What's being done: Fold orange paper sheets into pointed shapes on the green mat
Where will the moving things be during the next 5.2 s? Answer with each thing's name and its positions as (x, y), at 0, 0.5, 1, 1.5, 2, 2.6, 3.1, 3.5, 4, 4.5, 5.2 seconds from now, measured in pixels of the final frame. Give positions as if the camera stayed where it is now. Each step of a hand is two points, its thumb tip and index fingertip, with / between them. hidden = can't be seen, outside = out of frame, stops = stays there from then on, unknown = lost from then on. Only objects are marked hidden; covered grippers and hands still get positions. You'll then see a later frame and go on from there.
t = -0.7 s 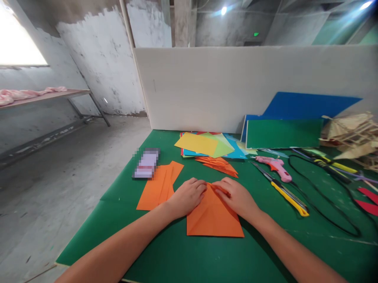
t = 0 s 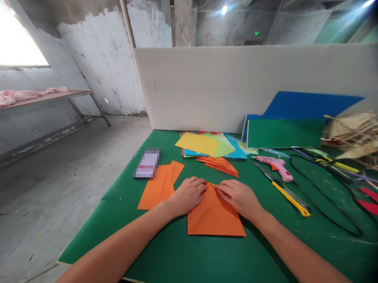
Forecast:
orange paper sheet with folded corners: (213, 211) (213, 211) (212, 211) (213, 211) (212, 211) (213, 211) (212, 211) (212, 212) (217, 214) (226, 211) (226, 207)
left hand: (206, 193)/(208, 191) (205, 193)/(208, 188) (206, 193)/(209, 188) (205, 194)/(209, 189) (203, 195)/(212, 184) (201, 194)/(207, 188) (201, 194)/(207, 186) (201, 195)/(214, 189) (204, 196)/(213, 195) (210, 200)/(205, 198) (214, 216)/(209, 211)
right hand: (219, 190)/(215, 189) (222, 191)/(216, 190) (222, 191)/(216, 189) (219, 192)/(216, 191) (219, 189)/(219, 194) (221, 189)/(210, 184) (225, 188)/(215, 184) (223, 194)/(215, 182) (221, 197)/(215, 195) (229, 186)/(222, 186) (229, 187)/(219, 178)

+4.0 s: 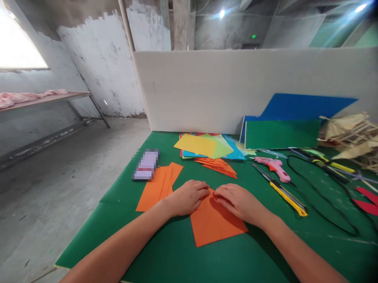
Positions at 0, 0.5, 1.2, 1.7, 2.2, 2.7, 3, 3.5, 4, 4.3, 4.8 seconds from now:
orange paper sheet with folded corners: (215, 215) (224, 212) (224, 208) (207, 201) stops
left hand: (203, 197)/(212, 196) (209, 201)/(203, 199) (212, 218)/(208, 212) (215, 216)/(204, 204) (215, 214)/(203, 201) (218, 211)/(210, 197) (216, 209)/(209, 191) (220, 214)/(208, 184) stops
right hand: (219, 198)/(213, 197) (227, 187)/(220, 187) (227, 188)/(217, 179) (215, 210)/(209, 182) (222, 211)/(216, 179) (223, 187)/(222, 175) (222, 187)/(220, 176) (212, 198)/(210, 202) (212, 202)/(207, 206) (215, 205)/(207, 206) (215, 206)/(206, 205)

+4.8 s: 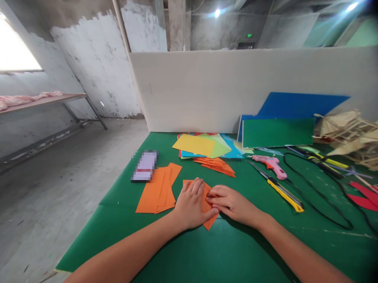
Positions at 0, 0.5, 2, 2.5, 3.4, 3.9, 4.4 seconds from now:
left hand: (219, 210)/(207, 184) (216, 214)/(208, 187) (216, 214)/(209, 188) (216, 214)/(209, 190) (216, 214)/(209, 191) (215, 215)/(207, 195) (214, 215)/(206, 199)

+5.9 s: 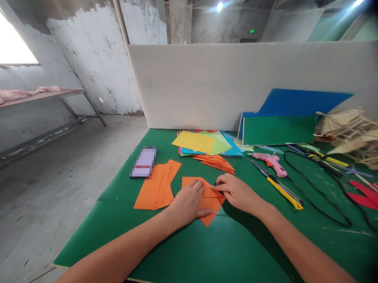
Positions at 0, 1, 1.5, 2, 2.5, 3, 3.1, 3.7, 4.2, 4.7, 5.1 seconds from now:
left hand: (214, 213)/(206, 193) (215, 212)/(205, 195) (215, 212)/(205, 195) (207, 192)/(201, 184) (188, 182)/(188, 167) (199, 190)/(198, 191) (199, 191)/(199, 193) (200, 197)/(200, 200) (201, 199)/(203, 201) stops
right hand: (223, 188)/(210, 191) (230, 192)/(228, 201) (231, 193)/(226, 202) (213, 200)/(204, 196) (212, 201)/(202, 196) stops

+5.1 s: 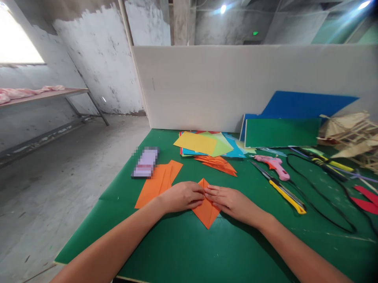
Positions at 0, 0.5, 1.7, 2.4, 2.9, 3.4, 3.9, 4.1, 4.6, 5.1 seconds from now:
left hand: (203, 201)/(206, 203) (204, 201)/(207, 201) (206, 205)/(206, 206) (205, 209)/(203, 206) (209, 218)/(202, 208) (209, 217)/(203, 209) (197, 191)/(201, 194) (198, 187)/(199, 191) (191, 188)/(189, 197) (187, 191)/(189, 195)
right hand: (214, 204)/(202, 198) (215, 199)/(204, 195) (210, 187)/(203, 177) (211, 188)/(201, 180) (212, 189)/(201, 183) (211, 191)/(199, 185) stops

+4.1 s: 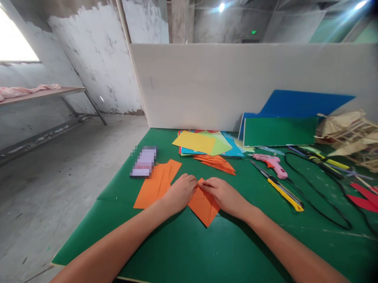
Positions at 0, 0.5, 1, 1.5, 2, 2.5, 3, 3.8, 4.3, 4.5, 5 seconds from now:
left hand: (197, 186)/(198, 190) (190, 188)/(188, 197) (186, 191)/(188, 194) (183, 193)/(189, 192) (185, 191)/(194, 190) (193, 188)/(198, 187) (202, 194)/(206, 193) (199, 198)/(207, 191) (198, 198)/(207, 192) (203, 197)/(207, 193) (206, 201)/(209, 195)
right hand: (208, 191)/(197, 186) (207, 192)/(196, 187) (208, 191)/(197, 186) (209, 192)/(197, 187) (209, 192)/(196, 186) (207, 192)/(196, 187) (209, 195)/(205, 182) (215, 187)/(210, 183) (219, 181)/(216, 180) (220, 182)/(215, 182) (219, 188)/(212, 189)

